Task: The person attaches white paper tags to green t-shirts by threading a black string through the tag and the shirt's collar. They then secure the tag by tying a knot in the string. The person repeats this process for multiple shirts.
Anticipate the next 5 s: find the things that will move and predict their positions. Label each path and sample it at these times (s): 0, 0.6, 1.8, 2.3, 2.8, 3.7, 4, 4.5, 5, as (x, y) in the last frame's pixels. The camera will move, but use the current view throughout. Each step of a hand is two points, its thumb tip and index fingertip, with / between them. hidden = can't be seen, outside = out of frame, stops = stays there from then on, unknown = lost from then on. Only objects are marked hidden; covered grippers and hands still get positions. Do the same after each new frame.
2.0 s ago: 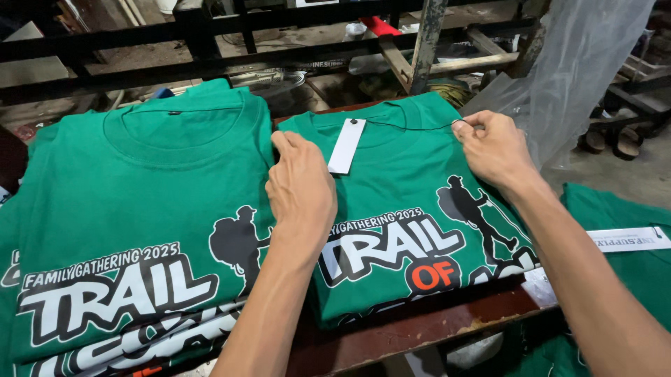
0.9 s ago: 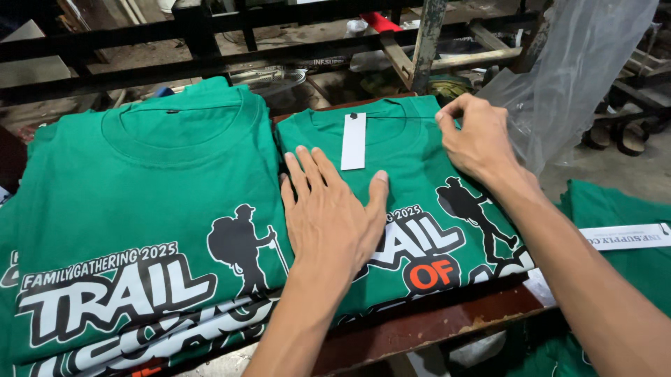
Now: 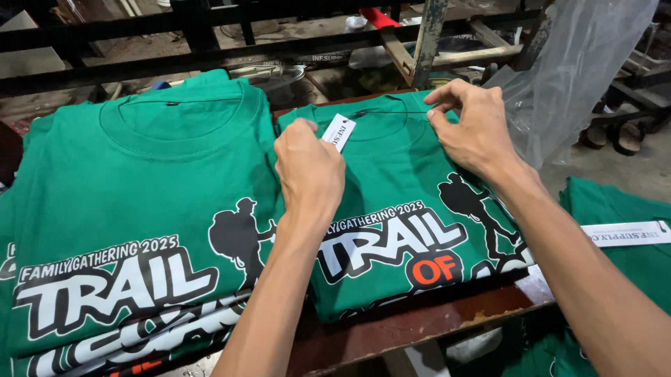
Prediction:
white paper hang tag: (335, 135) (348, 123) (322, 143) (323, 143) (321, 143) (348, 127) (344, 133) stops
left hand: (316, 145)/(315, 133) (365, 152)/(359, 142) (381, 136)/(374, 135) (375, 136)/(374, 139) (382, 139)/(373, 136) (355, 157)/(339, 153) (363, 137)/(311, 123) (376, 135)/(340, 102) (370, 134)/(345, 110)
right hand: (432, 115)/(425, 104) (446, 122)/(440, 118) (387, 130)/(378, 130) (408, 117)/(401, 80) (399, 150)/(395, 135) (434, 115)/(435, 108) (401, 110)/(410, 96) (390, 120)/(389, 95) (390, 117)/(413, 91)

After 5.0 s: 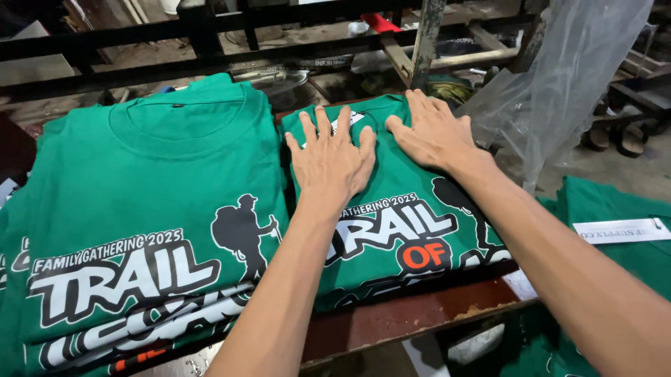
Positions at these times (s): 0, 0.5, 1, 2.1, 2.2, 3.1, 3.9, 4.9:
left hand: (367, 132)/(344, 110) (369, 173)/(311, 156) (394, 188)/(336, 155) (399, 198)/(352, 161) (400, 198)/(354, 161) (355, 143)/(313, 120) (346, 132)/(307, 115) (356, 192)/(336, 188)
right hand: (386, 116)/(409, 91) (417, 163)/(437, 131) (400, 179)/(426, 139) (421, 148)/(433, 118) (423, 130)/(428, 107) (399, 120)/(418, 97) (384, 123)/(400, 93) (407, 161)/(407, 138)

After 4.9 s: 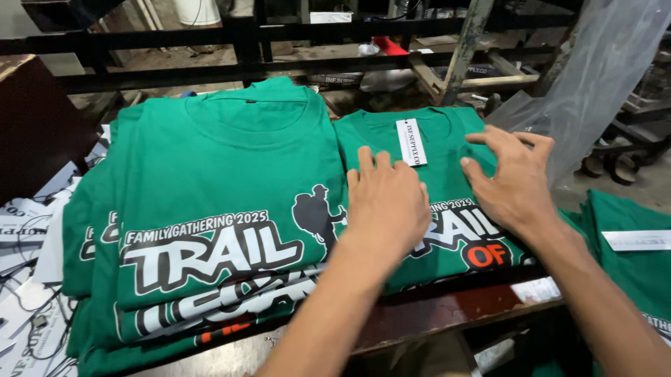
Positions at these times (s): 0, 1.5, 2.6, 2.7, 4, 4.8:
folded green printed t-shirt: (233, 194) (239, 191) (265, 243) (266, 242) (234, 239) (215, 245)
left hand: (423, 186)/(400, 183) (133, 203)/(115, 206) (139, 156)/(115, 168) (134, 159)/(117, 165) (103, 163)/(59, 150) (118, 166)/(104, 155)
right hand: (467, 162)/(466, 142) (313, 161)/(331, 154) (308, 136)/(329, 126) (307, 133)/(323, 122) (273, 112)/(293, 95) (226, 161)/(227, 130)

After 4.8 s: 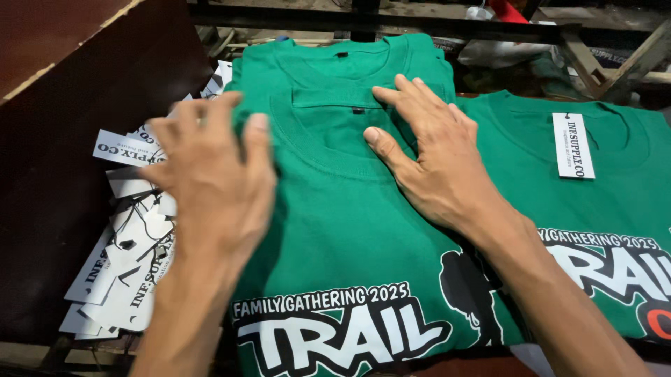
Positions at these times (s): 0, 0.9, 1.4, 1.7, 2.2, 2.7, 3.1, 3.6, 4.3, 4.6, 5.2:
white paper hang tag: hidden hidden hidden (139, 201) (169, 183) (199, 165) (222, 151) (241, 146) (253, 163) (231, 185) (228, 157)
black tag string: hidden hidden hidden hidden hidden hidden (314, 131) (333, 110) (354, 136) (362, 138) (359, 139)
left hand: (260, 118)/(242, 100) (144, 207)/(122, 230) (136, 216)/(136, 228) (149, 147)/(145, 157) (274, 125)/(288, 124) (322, 138)/(326, 122) (216, 152)/(217, 100) (261, 161)/(241, 124) (185, 141)/(174, 138) (199, 135)/(194, 128) (277, 159)/(240, 122)
right hand: (371, 134)/(373, 94) (373, 136)/(373, 97) (373, 136)/(373, 96) (374, 136)/(375, 97) (307, 152)/(280, 119) (330, 149)/(301, 128) (351, 117)/(348, 123) (375, 102)/(372, 108) (387, 106)/(383, 113) (387, 107)/(384, 114) (379, 115)/(378, 124)

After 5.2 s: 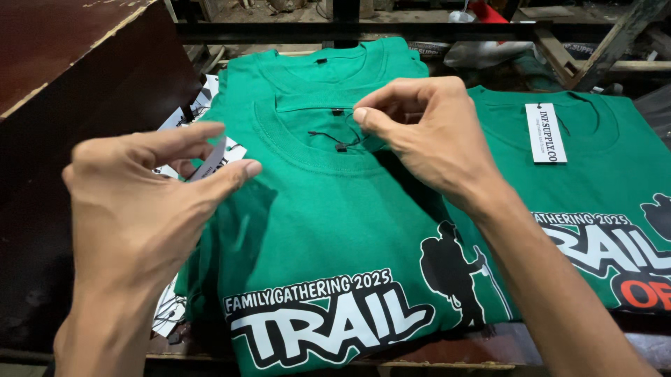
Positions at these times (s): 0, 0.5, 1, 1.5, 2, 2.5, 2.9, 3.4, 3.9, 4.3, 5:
white paper hang tag: (213, 160) (199, 212) (148, 217) (195, 192) (189, 195) (156, 203) (156, 214) (218, 219) (212, 209) (213, 206) (198, 174)
black tag string: (335, 137) (243, 140) (136, 144) (173, 124) (211, 139) (243, 139) (259, 147) (214, 137) (234, 142) (269, 167) (295, 147)
left hand: (258, 159)/(222, 127) (231, 163)/(210, 158) (143, 157)/(137, 129) (185, 129)/(174, 107) (213, 141)/(195, 125) (192, 151)/(177, 139) (202, 170)/(188, 158) (264, 178)/(255, 176) (248, 173)/(243, 169) (239, 184)/(232, 180) (203, 165)/(194, 158)
right hand: (352, 114)/(352, 122) (298, 132)/(299, 135) (179, 132)/(156, 120) (196, 167)/(185, 101) (217, 158)/(219, 150) (306, 130)/(313, 128) (347, 124)/(356, 119) (241, 176)/(226, 172) (260, 168)/(265, 170) (310, 166)/(312, 171) (396, 139)/(397, 142)

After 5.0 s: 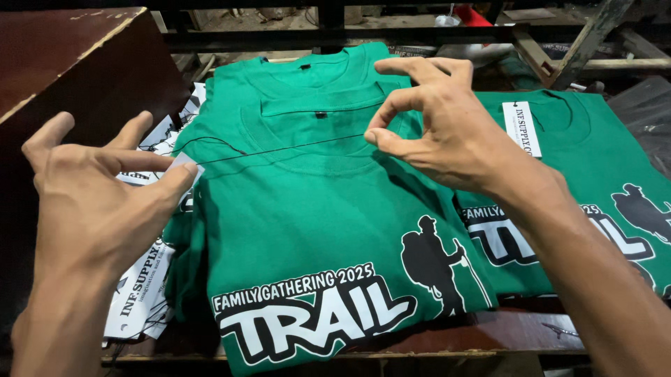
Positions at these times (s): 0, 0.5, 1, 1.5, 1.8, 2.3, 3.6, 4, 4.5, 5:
white paper hang tag: (185, 178) (183, 202) (181, 225) stops
black tag string: (278, 150) (290, 154) (318, 121) (313, 119) (311, 114) (311, 113) (318, 116) stops
left hand: (189, 169)/(181, 163) (261, 115)/(266, 106) (315, 126)/(318, 118) (305, 123)/(307, 119) (296, 122)/(296, 120) (298, 115)/(298, 114) (312, 121)/(314, 119) (312, 122)/(315, 119) (313, 118)/(313, 123) (312, 116)/(308, 120)
right hand: (374, 139)/(376, 142) (319, 126)/(330, 127) (315, 113)/(325, 122) (315, 113)/(323, 121) (327, 122)/(321, 108) (326, 111)/(324, 114) (327, 121)/(325, 113) stops

